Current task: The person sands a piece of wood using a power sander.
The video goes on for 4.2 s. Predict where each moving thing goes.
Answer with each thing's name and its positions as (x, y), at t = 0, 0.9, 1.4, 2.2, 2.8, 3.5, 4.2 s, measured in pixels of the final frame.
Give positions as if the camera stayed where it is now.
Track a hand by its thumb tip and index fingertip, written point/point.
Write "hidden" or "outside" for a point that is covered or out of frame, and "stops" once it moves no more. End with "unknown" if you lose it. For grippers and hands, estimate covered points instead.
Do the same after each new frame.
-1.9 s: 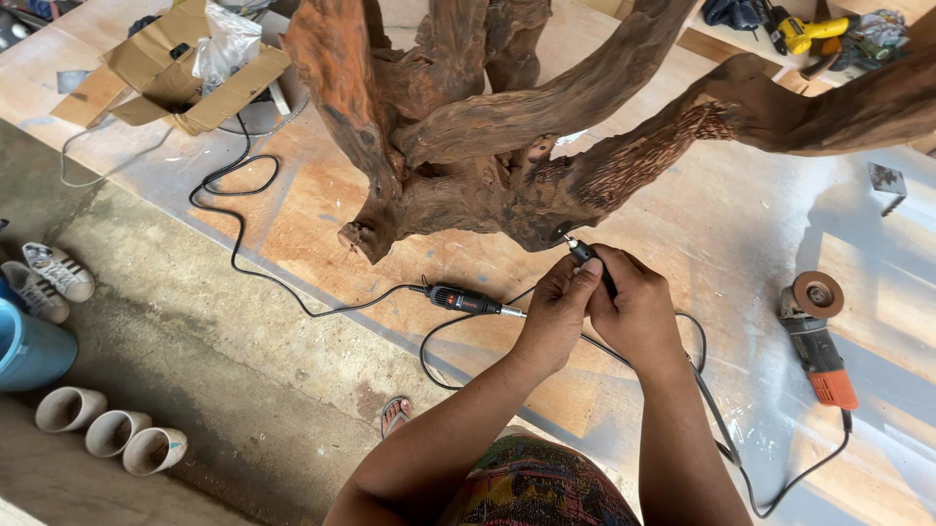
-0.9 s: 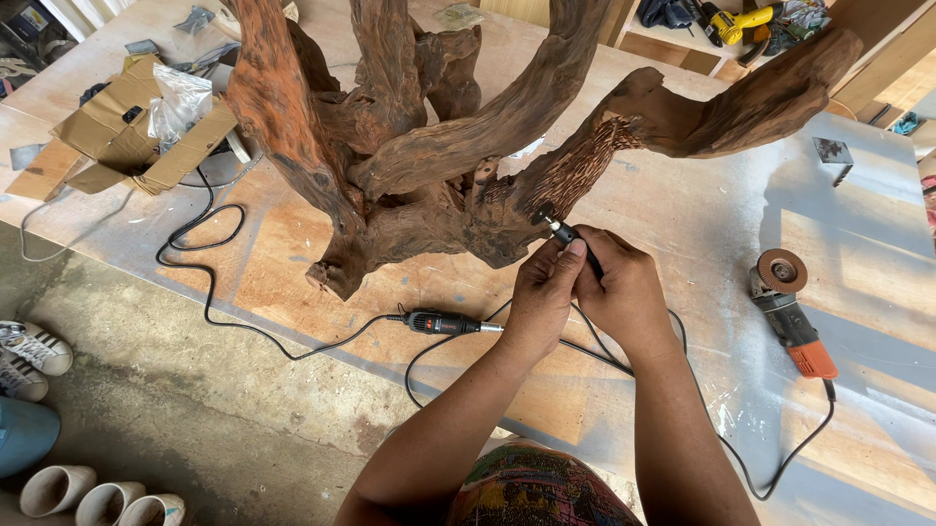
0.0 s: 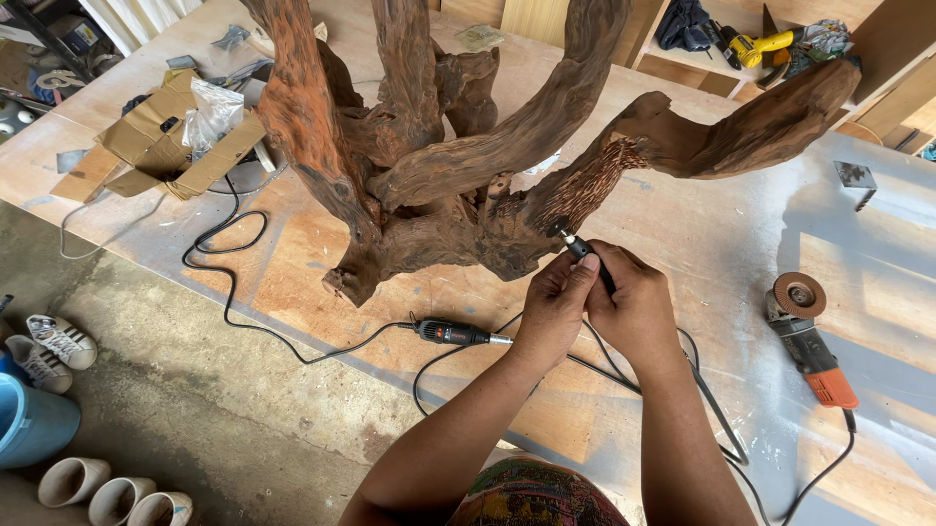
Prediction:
black rotary tool handpiece with sanding disc and flexible shaft: (584, 253) (579, 256) (573, 250) (574, 248) (576, 248) (619, 269) (641, 310)
left hand: (587, 258)/(599, 250) (581, 264)/(595, 257) (583, 252)/(597, 252) (578, 251)/(592, 249) (579, 250)/(592, 248) (512, 244)/(517, 233) (547, 227)/(566, 168)
right hand: (593, 264)/(578, 247) (588, 267)/(574, 251) (583, 263)/(572, 246) (584, 262)/(571, 244) (587, 257)/(573, 240) (610, 275)/(602, 265) (623, 313)/(619, 304)

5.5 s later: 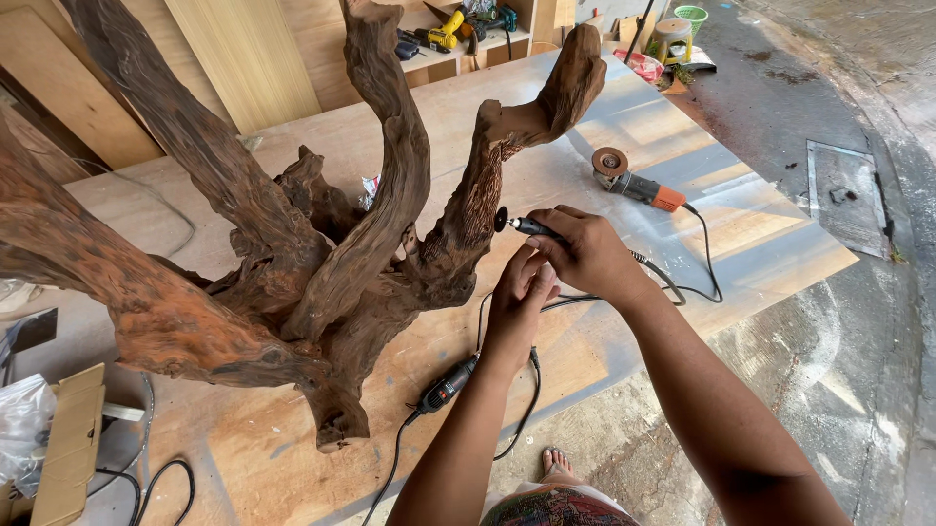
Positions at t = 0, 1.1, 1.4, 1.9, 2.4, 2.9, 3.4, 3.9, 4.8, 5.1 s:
black rotary tool handpiece with sanding disc and flexible shaft: (535, 228) (525, 205) (522, 205) (524, 202) (522, 204) (525, 213) (527, 199) (527, 200) (525, 207) (534, 209)
left hand: (549, 265)/(536, 239) (547, 215)/(555, 211) (544, 212)/(552, 206) (544, 210)/(551, 203) (545, 212)/(550, 203) (548, 220)/(556, 213) (549, 205)/(558, 208) (548, 209)/(556, 205) (545, 214)/(554, 207) (553, 227)/(561, 216)
right hand: (530, 235)/(523, 220) (533, 212)/(518, 199) (528, 212)/(516, 199) (531, 210)/(519, 197) (529, 212)/(515, 198) (534, 221)/(519, 209) (538, 202)/(517, 192) (539, 205)/(517, 194) (538, 214)/(518, 202) (536, 213)/(520, 209)

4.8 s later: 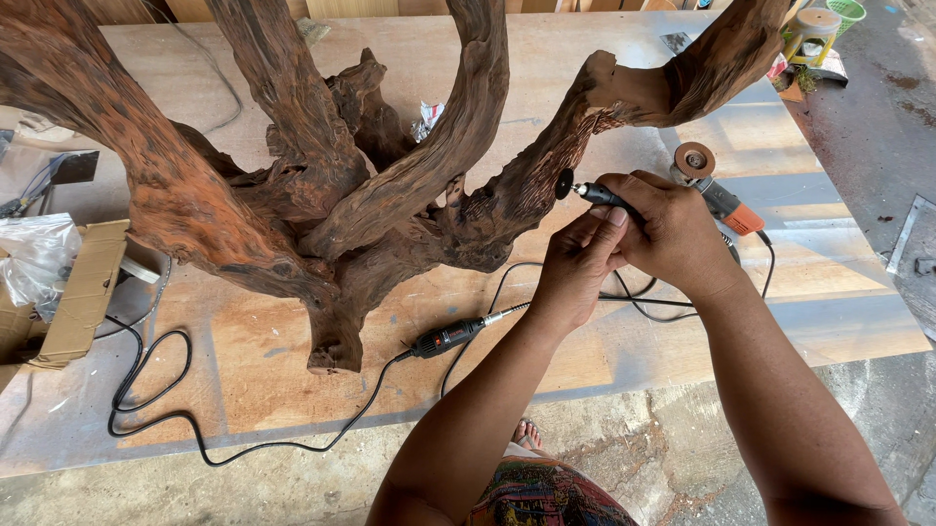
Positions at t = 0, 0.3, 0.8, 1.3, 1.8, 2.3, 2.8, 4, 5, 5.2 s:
black rotary tool handpiece with sanding disc and flexible shaft: (601, 196) (612, 203) (678, 221) (671, 224) (680, 201) (651, 177) (627, 166) (611, 178) stops
left hand: (622, 211)/(634, 206) (626, 230)/(639, 218) (550, 164)/(529, 115) (577, 165)/(558, 117) (563, 196)/(537, 130) (519, 249)/(546, 265) (668, 181)/(662, 163) (645, 192)/(651, 196) (640, 189)/(645, 200) (636, 191)/(643, 200)
right hand: (613, 210)/(596, 189) (613, 210)/(596, 199) (669, 222)/(662, 215) (666, 232)/(656, 221) (677, 210)/(668, 199) (646, 186)/(638, 174) (636, 181)/(624, 164) (615, 190)/(601, 172) stops

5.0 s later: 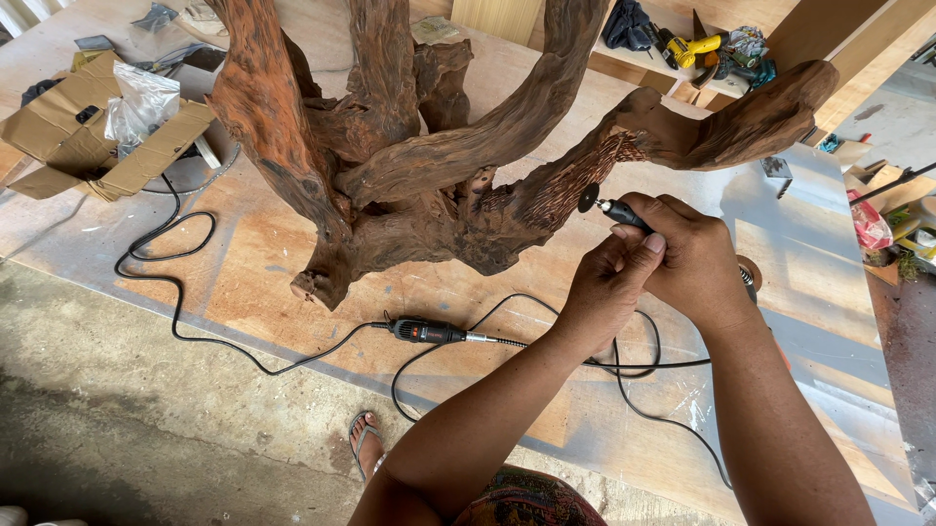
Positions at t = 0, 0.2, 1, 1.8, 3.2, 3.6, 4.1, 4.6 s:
black rotary tool handpiece with sanding disc and flexible shaft: (624, 215) (623, 214) (659, 253) (646, 262) outside outside (528, 275) (638, 218)
left hand: (649, 236)/(651, 250) (646, 238)/(650, 250) (598, 181)/(580, 127) (583, 180)/(597, 146) outside (503, 525)/outside (490, 311)/(502, 311) (539, 169)/(564, 143)
right hand: (622, 230)/(617, 206) (620, 232)/(616, 206) (653, 259)/(650, 245) (638, 260)/(638, 247) outside (524, 506)/(561, 504) (514, 274)/(540, 254) (617, 215)/(646, 191)

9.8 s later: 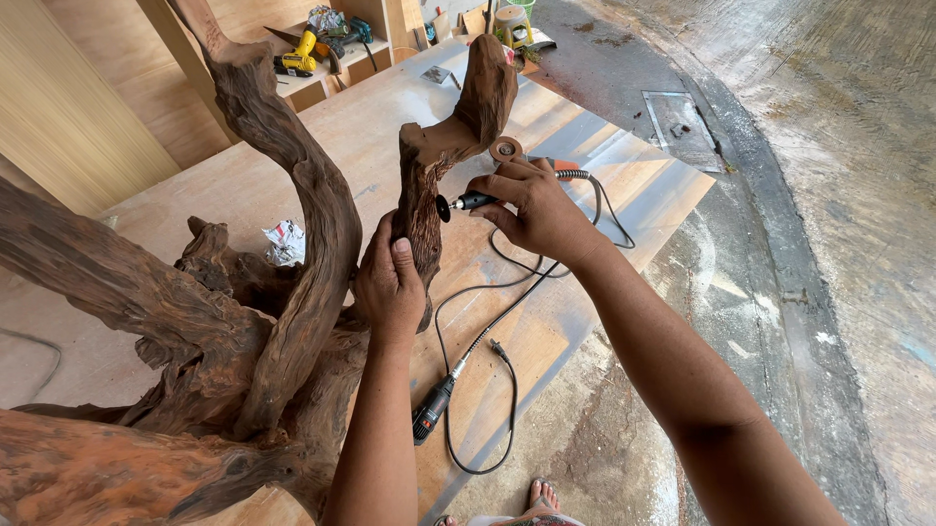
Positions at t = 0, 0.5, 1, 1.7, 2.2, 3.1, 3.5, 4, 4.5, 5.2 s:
black rotary tool handpiece with sanding disc and flexible shaft: (477, 200) (476, 200) (472, 209) (481, 208) (493, 218) (474, 207) stops
left hand: (400, 234)/(395, 207) (400, 234)/(395, 209) (399, 235)/(394, 208) (385, 260)/(378, 220) (536, 229)/(514, 197) (508, 206)/(497, 187) (511, 206)/(503, 188) (510, 204)/(502, 189) (505, 201)/(498, 188) (503, 204)/(495, 186)
right hand: (468, 211)/(464, 188) (468, 212)/(464, 188) (465, 221)/(461, 199) (474, 220)/(470, 198) (496, 229)/(488, 208) (467, 213)/(462, 196) (468, 212)/(462, 195) (465, 213)/(459, 194) stops

